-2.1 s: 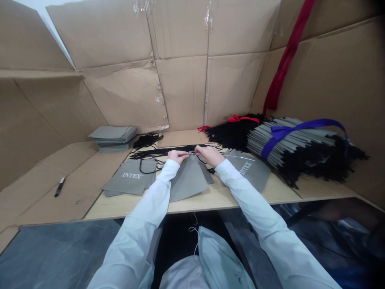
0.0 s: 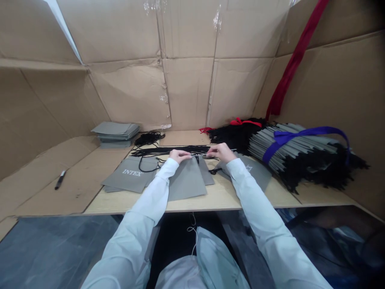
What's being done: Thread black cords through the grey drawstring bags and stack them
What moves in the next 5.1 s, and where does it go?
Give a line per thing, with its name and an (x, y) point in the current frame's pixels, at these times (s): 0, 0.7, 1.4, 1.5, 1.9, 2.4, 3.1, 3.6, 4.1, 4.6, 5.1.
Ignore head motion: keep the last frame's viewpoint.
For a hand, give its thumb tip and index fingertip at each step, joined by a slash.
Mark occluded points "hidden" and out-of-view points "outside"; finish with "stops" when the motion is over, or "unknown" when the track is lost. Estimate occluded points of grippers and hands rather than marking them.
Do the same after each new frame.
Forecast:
grey drawstring bag: (186, 178) (193, 181) (195, 183) (195, 182) (201, 172) (207, 169) (206, 166) (203, 161) (203, 163) (200, 164) (197, 167)
black cord: hidden hidden hidden hidden (184, 150) (181, 155) (180, 148) (182, 144) (179, 146) (177, 148) (175, 153)
left hand: (193, 158)/(192, 155) (193, 159)/(194, 154) (195, 160)/(195, 156) (195, 160)/(196, 156) (186, 148)/(186, 148) (184, 156)/(181, 153) (183, 151)/(176, 147) (180, 146)/(181, 145) (179, 145)/(177, 146) (176, 145)/(173, 145) (171, 147)/(169, 145)
right hand: (205, 156)/(206, 157) (223, 141)/(221, 144) (199, 155)/(200, 154) (198, 155)/(198, 151) (209, 148)/(208, 147) (216, 146)/(217, 144) (217, 146)/(218, 144) (215, 147)/(215, 147) (217, 145)/(219, 147) (216, 146)/(221, 144) (215, 154)/(215, 147)

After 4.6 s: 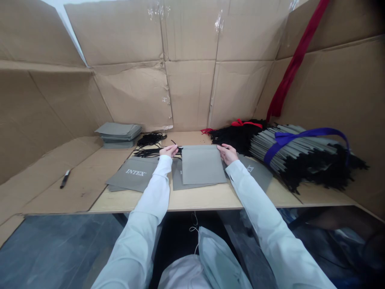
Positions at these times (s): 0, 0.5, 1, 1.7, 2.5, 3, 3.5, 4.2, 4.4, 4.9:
grey drawstring bag: (202, 165) (198, 167) (200, 171) (199, 170) (203, 167) (204, 166) (207, 152) (212, 151) (211, 154) (213, 155)
black cord: (179, 149) (177, 153) (178, 158) (177, 159) (177, 148) (178, 148) (191, 131) (196, 130) (193, 134) (194, 135)
left hand: (178, 145)/(175, 146) (173, 147)/(171, 145) (175, 153)/(174, 150) (175, 154)/(175, 151) (170, 151)/(170, 146) (169, 152)/(169, 149) (189, 153)/(188, 152) (179, 152)/(178, 148) (188, 159)/(188, 151) (188, 152)/(187, 153)
right hand: (218, 147)/(223, 144) (216, 154)/(216, 148) (217, 156)/(214, 150) (213, 153)/(212, 150) (216, 152)/(216, 148) (218, 152)/(218, 148) (225, 145)/(225, 141) (228, 144)/(229, 140) (226, 145)/(227, 141) (226, 145)/(226, 140)

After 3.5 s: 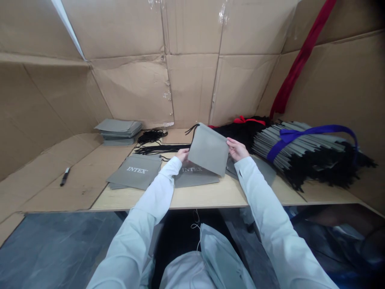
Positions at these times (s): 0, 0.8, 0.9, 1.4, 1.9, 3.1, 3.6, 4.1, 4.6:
grey drawstring bag: (209, 149) (214, 148) (213, 151) (215, 152) (215, 169) (214, 169) (214, 169) (210, 169) (210, 167)
black cord: (192, 128) (198, 126) (195, 131) (195, 132) (188, 156) (185, 160) (184, 160) (184, 158) (184, 156)
left hand: (191, 150)/(190, 150) (181, 150)/(179, 145) (190, 157)/(190, 148) (190, 149)/(189, 150) (159, 136)/(164, 135) (171, 144)/(169, 143) (173, 149)/(172, 146) unknown
right hand: (227, 143)/(228, 139) (231, 141)/(232, 137) (229, 142)/(229, 138) (229, 142)/(229, 137) (223, 148)/(222, 143) (222, 153)/(221, 149) (221, 153)/(221, 149) stops

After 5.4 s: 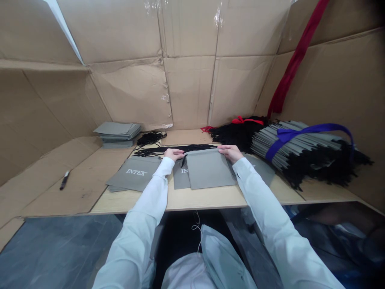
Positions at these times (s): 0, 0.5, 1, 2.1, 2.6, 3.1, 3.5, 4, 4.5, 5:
grey drawstring bag: (209, 169) (208, 169) (206, 167) (205, 165) (205, 165) (207, 166) (208, 165) (194, 162) (189, 163) (184, 160)
thin metal threading needle: hidden hidden hidden (227, 146) (225, 147) (226, 144) (227, 143) (229, 140) (239, 141) (244, 144)
black cord: (183, 158) (182, 160) (183, 159) (183, 157) (183, 157) (183, 153) (183, 152) (171, 148) (166, 148) (162, 149)
left hand: (186, 156)/(184, 152) (184, 152)/(182, 152) (184, 151)/(183, 151) (185, 151)/(183, 152) (182, 147)/(184, 149) (192, 157)/(189, 151) (192, 156)/(187, 149) (180, 151)/(175, 144) (176, 153)/(171, 146) (168, 151)/(164, 148)

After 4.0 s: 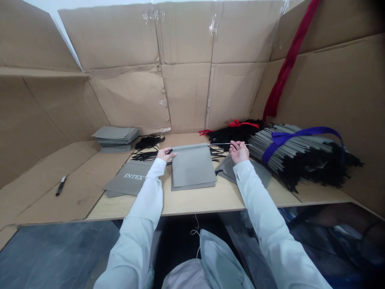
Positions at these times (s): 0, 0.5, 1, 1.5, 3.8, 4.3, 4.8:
grey drawstring bag: (192, 165) (187, 167) (183, 164) hidden (192, 173) (192, 172) (188, 167)
thin metal threading needle: (226, 144) (236, 145) (241, 147) (210, 161) hidden hidden hidden
black cord: (169, 152) (164, 152) (160, 153) hidden (167, 161) (166, 161) (163, 150)
left hand: (178, 155)/(173, 148) (174, 157)/(169, 150) (167, 155)/(162, 152) unknown
right hand: (244, 142)/(239, 143) (251, 142)/(245, 143) (256, 143)/(249, 144) (219, 148)/(220, 150) (217, 156)/(218, 154) (217, 156)/(219, 153) (221, 152)/(224, 149)

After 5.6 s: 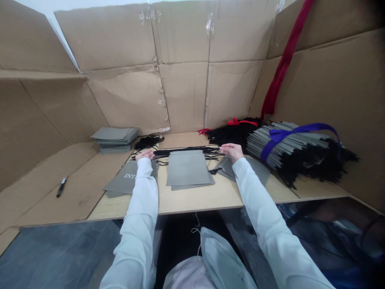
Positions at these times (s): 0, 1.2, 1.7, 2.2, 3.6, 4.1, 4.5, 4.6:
grey drawstring bag: (188, 168) (208, 172) stops
thin metal threading needle: hidden hidden hidden (203, 147) hidden (175, 128) (203, 128) (209, 129)
black cord: (161, 151) (163, 162) (163, 162) hidden hidden hidden hidden hidden
grey INTEX drawstring bag: (129, 177) (129, 177) (141, 169) (155, 160) (187, 176) (181, 176) stops
right hand: (220, 149)/(222, 147) (218, 154)/(217, 151) (214, 156)/(211, 156) (227, 147)/(223, 148) (197, 152)/(200, 148) (188, 138)/(191, 137) (212, 140)/(214, 138) (213, 141)/(215, 140)

